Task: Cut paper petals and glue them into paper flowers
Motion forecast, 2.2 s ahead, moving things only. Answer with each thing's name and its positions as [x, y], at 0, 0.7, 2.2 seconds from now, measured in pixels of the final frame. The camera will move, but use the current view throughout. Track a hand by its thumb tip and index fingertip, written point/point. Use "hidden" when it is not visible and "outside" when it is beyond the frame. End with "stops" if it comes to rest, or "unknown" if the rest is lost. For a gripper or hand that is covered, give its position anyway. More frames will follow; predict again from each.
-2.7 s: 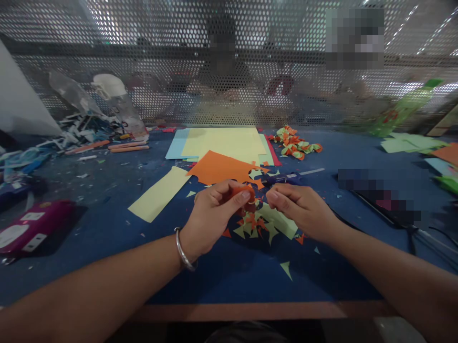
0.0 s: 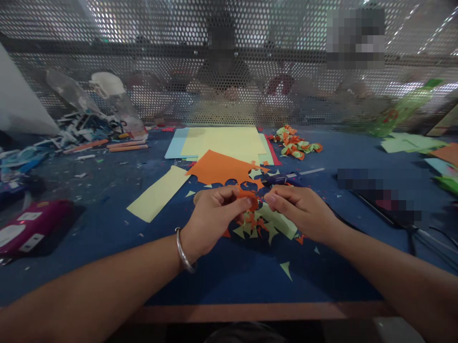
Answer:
left hand: [256, 199]/[252, 206] [258, 200]/[249, 205] [256, 196]/[244, 198]

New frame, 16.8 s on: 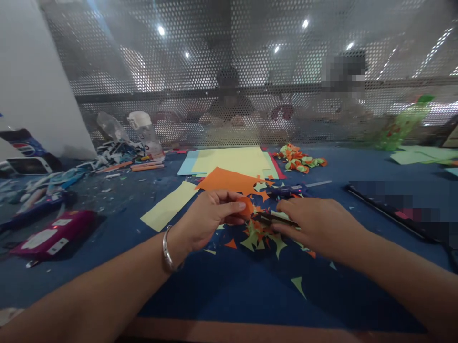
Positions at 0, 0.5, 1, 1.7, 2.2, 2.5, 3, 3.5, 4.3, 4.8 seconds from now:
small orange paper circle: [245, 207] [252, 217] [255, 216] [257, 221] [257, 223] [258, 217] [258, 219] [258, 223] [238, 205] [238, 202]
small dark thread snips: [273, 219] [276, 224] [281, 222] [283, 221] hidden hidden hidden hidden [270, 221] [274, 216]
left hand: [250, 205]/[246, 206] [261, 218]/[259, 218] [263, 230]/[265, 225] [262, 230]/[260, 226] [262, 228]/[259, 232] [262, 221]/[257, 227] [252, 229]/[248, 229] [259, 224]/[258, 217] [241, 207]/[235, 187] [245, 201]/[239, 205]
right hand: [275, 222]/[282, 218] [264, 222]/[260, 225] [266, 219]/[266, 225] [265, 221]/[267, 228] [263, 222]/[269, 232] [263, 224]/[267, 231] [264, 225]/[268, 230] [263, 229]/[269, 235] [275, 222]/[281, 225] [278, 220]/[285, 223]

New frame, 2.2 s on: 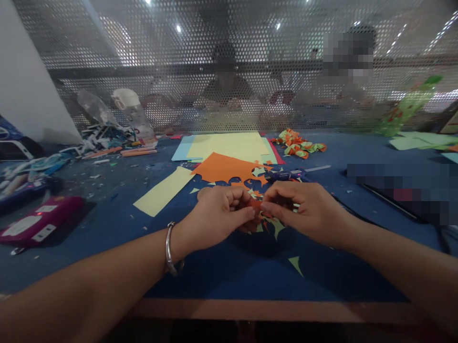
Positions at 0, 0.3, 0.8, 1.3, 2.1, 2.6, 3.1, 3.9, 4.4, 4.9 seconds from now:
small orange paper circle: [255, 206] [256, 200] [257, 203] [256, 207] [235, 189] [236, 186] [243, 194] [232, 224] stops
small dark thread snips: hidden hidden hidden hidden [268, 204] [273, 200] [282, 194] [266, 210] stops
left hand: [261, 210]/[258, 214] [261, 204]/[255, 209] [251, 212]/[246, 212] [258, 207]/[257, 200] [239, 189]/[233, 170] [244, 184]/[237, 188] [250, 190]/[243, 192] [213, 203]/[214, 198] [216, 205]/[214, 197] [214, 210]/[213, 202]
right hand: [262, 205]/[268, 214] [262, 207]/[266, 214] [263, 207]/[267, 213] [262, 212]/[268, 217] [274, 205]/[279, 208] [277, 203]/[283, 206] [277, 186]/[283, 194] [274, 206]/[282, 210] [273, 206]/[281, 210] [271, 207]/[280, 210]

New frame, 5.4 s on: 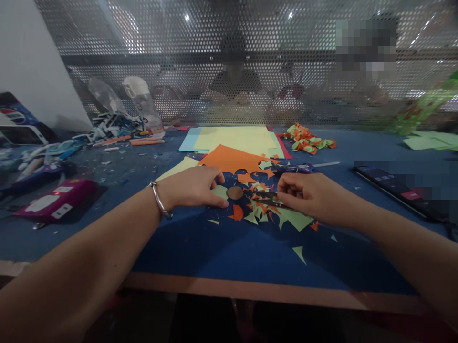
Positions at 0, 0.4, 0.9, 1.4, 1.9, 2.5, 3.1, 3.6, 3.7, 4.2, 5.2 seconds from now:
light green paper circle: [221, 193] [220, 194] [223, 192] [230, 168] [238, 170] [253, 186] [255, 192] [260, 198] stops
left hand: [228, 204]/[221, 185] [228, 202]/[208, 193] [225, 198]/[218, 186] [238, 173]/[233, 170] [252, 175]/[243, 171] [270, 186]/[258, 189] [268, 193]/[259, 189] [260, 200]/[263, 185] [260, 202]/[267, 186] [267, 207]/[269, 183] [266, 205]/[263, 185]
right hand: [277, 197]/[285, 200] [276, 197]/[286, 201] [276, 198]/[286, 200] [268, 196]/[279, 201] [272, 200]/[279, 200] [271, 200]/[265, 197] [271, 200]/[261, 200] [273, 200]/[272, 205] [272, 200]/[274, 205] [273, 201]/[277, 207] [270, 204]/[274, 209]

